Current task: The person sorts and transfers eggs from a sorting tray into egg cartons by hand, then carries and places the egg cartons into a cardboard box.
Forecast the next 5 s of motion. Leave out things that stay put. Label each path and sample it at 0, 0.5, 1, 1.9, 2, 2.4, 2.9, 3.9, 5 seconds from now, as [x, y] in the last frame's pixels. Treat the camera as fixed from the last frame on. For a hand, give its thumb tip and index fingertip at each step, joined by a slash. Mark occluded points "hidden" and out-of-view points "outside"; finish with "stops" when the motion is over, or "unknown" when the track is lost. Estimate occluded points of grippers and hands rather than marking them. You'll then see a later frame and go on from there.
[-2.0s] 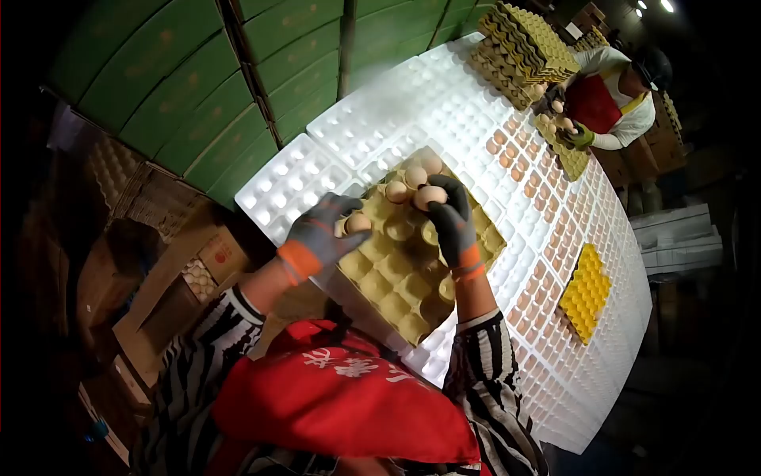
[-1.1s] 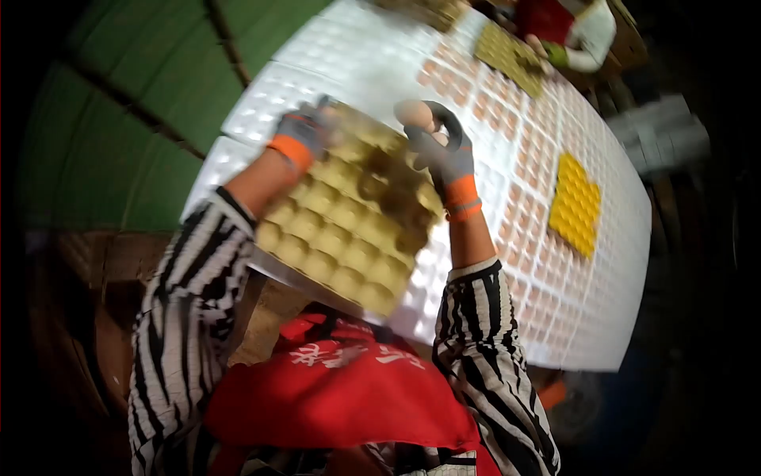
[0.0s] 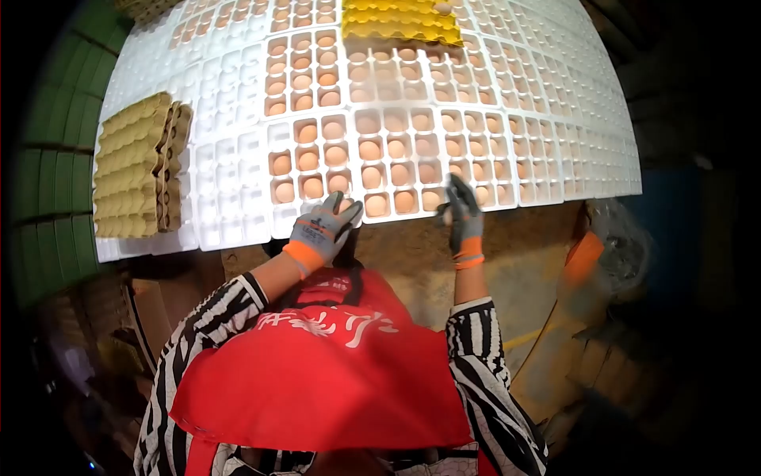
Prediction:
olive pulp egg tray: [131, 164] [131, 164] [131, 164] [460, 104] [443, 98] [449, 103] stops
handful of brown eggs: hidden hidden hidden hidden hidden hidden [134, 184] [133, 71] hidden
handful of brown eggs: hidden hidden hidden hidden hidden [138, 216] [144, 183] [195, 51] hidden
left hand: [351, 224]/[358, 199] [326, 222]/[325, 194] [99, 224]/[91, 229] [118, 225]/[111, 213] [108, 231]/[101, 216] [143, 227]/[143, 211] [140, 206]/[139, 183] [133, 81]/[135, 68] [130, 147]/[134, 128]
right hand: [451, 193]/[455, 178] [457, 179]/[459, 163] [157, 215]/[166, 172] [526, 148]/[542, 132] [482, 113]/[496, 96] [142, 229]/[135, 206] [147, 201]/[139, 180] [188, 55]/[202, 44] [147, 137]/[146, 117]

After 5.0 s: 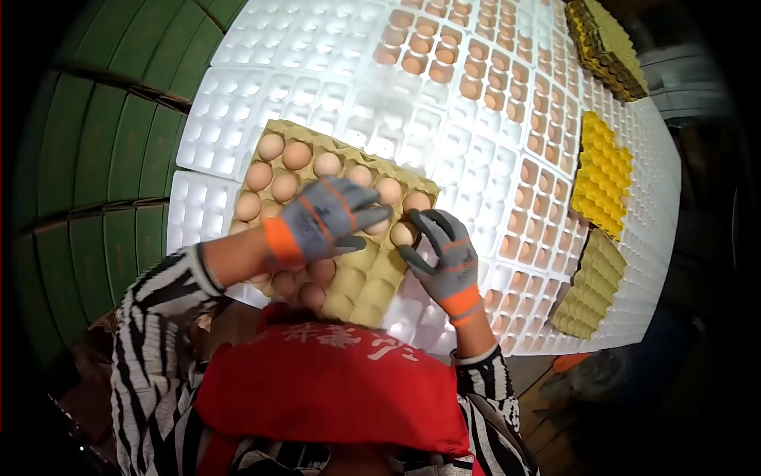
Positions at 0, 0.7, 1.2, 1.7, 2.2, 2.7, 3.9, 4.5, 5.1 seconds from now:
handful of brown eggs: [375, 223] [382, 174] [332, 200] [364, 154] [406, 71] hidden hidden hidden hidden
handful of brown eggs: [403, 233] [416, 210] [365, 179] [488, 140] [511, 135] hidden hidden hidden hidden
handful of brown eggs: hidden hidden hidden hidden hidden hidden [261, 224] [349, 172] [408, 120]
handful of brown eggs: hidden hidden hidden hidden hidden hidden [375, 260] [475, 175] [480, 151]
left hand: [362, 233]/[382, 213] [381, 204]/[396, 189] [327, 227]/[341, 205] [365, 180]/[369, 148] [415, 84]/[423, 71] [339, 87]/[349, 67] [268, 264]/[276, 237] [353, 204]/[357, 158] [383, 100]/[395, 73]
right hand: [409, 247]/[416, 215] [420, 219]/[438, 193] [374, 201]/[368, 166] [490, 144]/[491, 137] [513, 112]/[509, 101] [484, 174]/[487, 151] [361, 287]/[366, 251] [468, 183]/[481, 170] [520, 140]/[525, 127]

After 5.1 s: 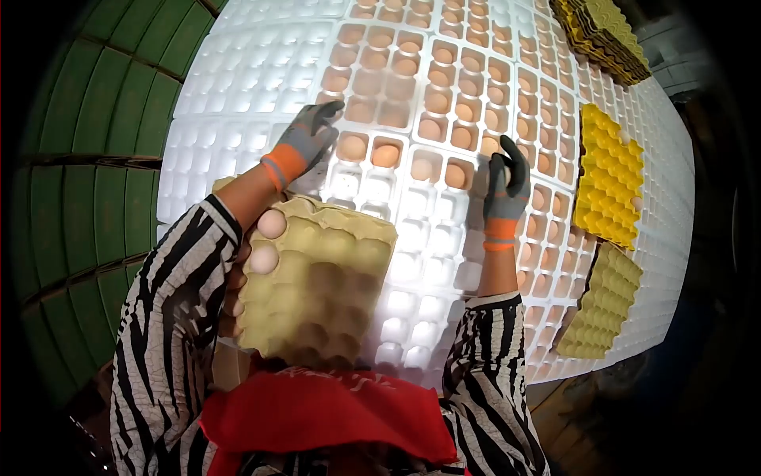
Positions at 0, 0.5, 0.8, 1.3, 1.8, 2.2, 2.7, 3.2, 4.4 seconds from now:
handful of brown eggs: hidden hidden [227, 307] [186, 312] [195, 288] [204, 247] [249, 182] [370, 187] [344, 181]
handful of brown eggs: hidden hidden [252, 261] [266, 229] [205, 253] [322, 288] [472, 279] [437, 202] hidden
left hand: [333, 135]/[342, 100] [195, 247]/[194, 209] [235, 343]/[237, 320] [176, 332]/[177, 310] [184, 299]/[178, 274] [202, 273]/[205, 250] [237, 203]/[240, 189] [380, 207]/[372, 177] [175, 245]/[173, 222]
right hand: [496, 159]/[502, 141] [329, 279]/[324, 248] [252, 276]/[247, 246] [256, 232]/[259, 200] [219, 281]/[212, 257] [317, 290]/[318, 254] [481, 284]/[471, 258] [425, 210]/[442, 191] [387, 200]/[383, 183]

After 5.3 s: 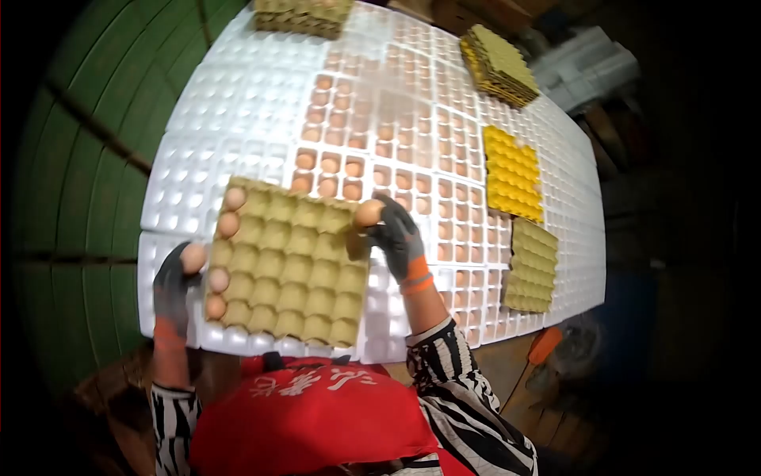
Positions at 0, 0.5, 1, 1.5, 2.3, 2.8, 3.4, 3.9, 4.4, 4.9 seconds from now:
olive pulp egg tray: [289, 262] [289, 262] [289, 262] [289, 262] [289, 262] [289, 262] [289, 262] [289, 262] [316, 259] [559, 264]
brown egg: [370, 213] [505, 200] [503, 202] [503, 202] [503, 202] [503, 202] [503, 202] [503, 202] [503, 202] hidden
handful of brown eggs: [193, 257] [189, 235] [179, 288] [205, 308] [190, 327] [425, 271] [389, 218] hidden hidden hidden
handful of brown eggs: hidden hidden [226, 208] [215, 234] [241, 278] [432, 226] [452, 261] hidden hidden hidden
left hand: [186, 267]/[188, 249] [185, 246]/[200, 233] [194, 278]/[187, 267] [213, 308]/[200, 298] [193, 327]/[197, 307] [421, 281]/[424, 256] [391, 224]/[393, 203] [287, 332]/[250, 333] [338, 359]/[288, 346] [426, 369]/[418, 346]
right hand: [384, 211]/[379, 198] [513, 189]/[519, 185] [247, 204]/[218, 192] [222, 237]/[205, 231] [245, 294]/[235, 260] [429, 234]/[437, 220] [458, 255]/[445, 243] [418, 267]/[423, 239] [423, 268]/[423, 238] [574, 311]/[581, 301]

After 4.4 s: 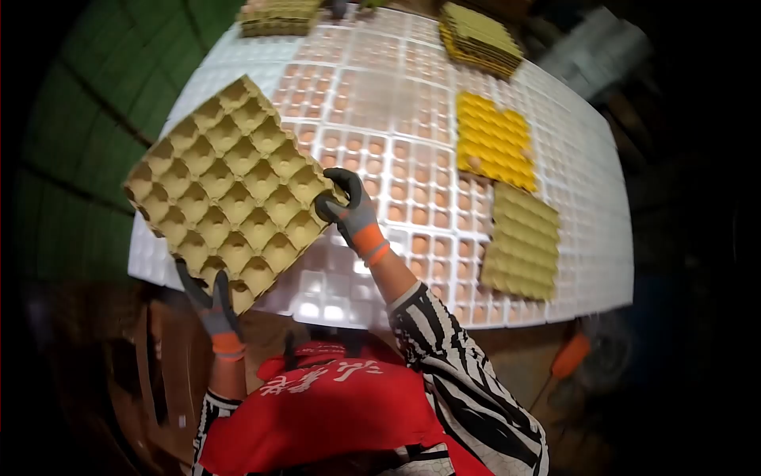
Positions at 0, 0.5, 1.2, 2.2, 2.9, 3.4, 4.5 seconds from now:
olive pulp egg tray: [521, 243] [521, 243] [532, 255] [222, 362] [48, 325] [64, 296] hidden
olive pulp egg tray: [232, 190] [551, 233] [527, 239] [227, 327] [48, 318] [65, 290] hidden
left hand: [223, 274]/[188, 253] [344, 330]/[336, 300] [405, 362]/[393, 343] [226, 399]/[204, 377] [59, 358]/[57, 357] [70, 329]/[73, 328] [231, 277]/[236, 269]
right hand: [324, 201]/[330, 173] [575, 294]/[584, 282] [522, 266]/[527, 244] [327, 357]/[301, 308] [186, 359]/[186, 341] [192, 348]/[193, 331] [250, 286]/[247, 265]

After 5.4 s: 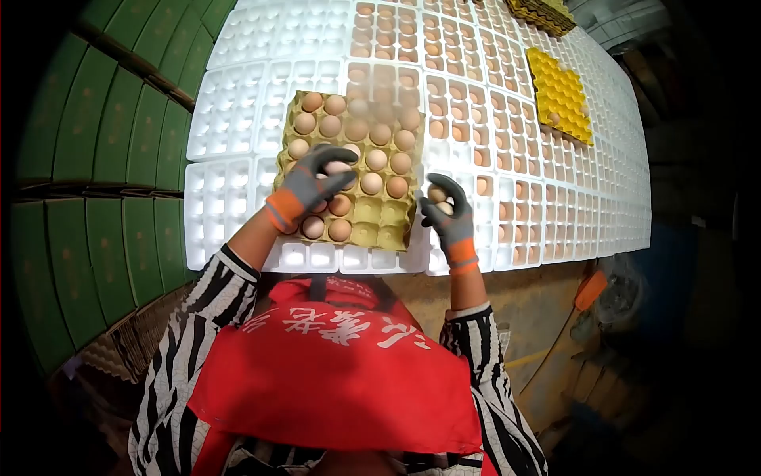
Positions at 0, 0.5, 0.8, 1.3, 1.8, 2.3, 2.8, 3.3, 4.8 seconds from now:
handful of brown eggs: [337, 170] [382, 161] [468, 147] [446, 138] hidden hidden hidden hidden hidden
handful of brown eggs: [440, 200] [471, 218] [516, 200] [503, 186] [485, 182] hidden hidden hidden hidden
handful of brown eggs: hidden hidden hidden hidden hidden [369, 155] [377, 124] [381, 109] hidden
handful of brown eggs: hidden hidden hidden hidden hidden [404, 161] [404, 137] [409, 116] [491, 244]
left hand: [354, 177]/[356, 160] [390, 173]/[383, 158] [470, 159]/[466, 140] [452, 145]/[451, 129] [471, 182]/[479, 157] [376, 173]/[385, 155] [378, 147]/[386, 128] [385, 118]/[384, 101] [425, 248]/[436, 222]
right hand: [424, 202]/[436, 173] [483, 213]/[468, 201] [514, 200]/[520, 189] [503, 191]/[501, 175] [491, 211]/[488, 191] [404, 174]/[401, 149] [403, 148]/[409, 124] [409, 130]/[413, 106] [499, 246]/[494, 231]

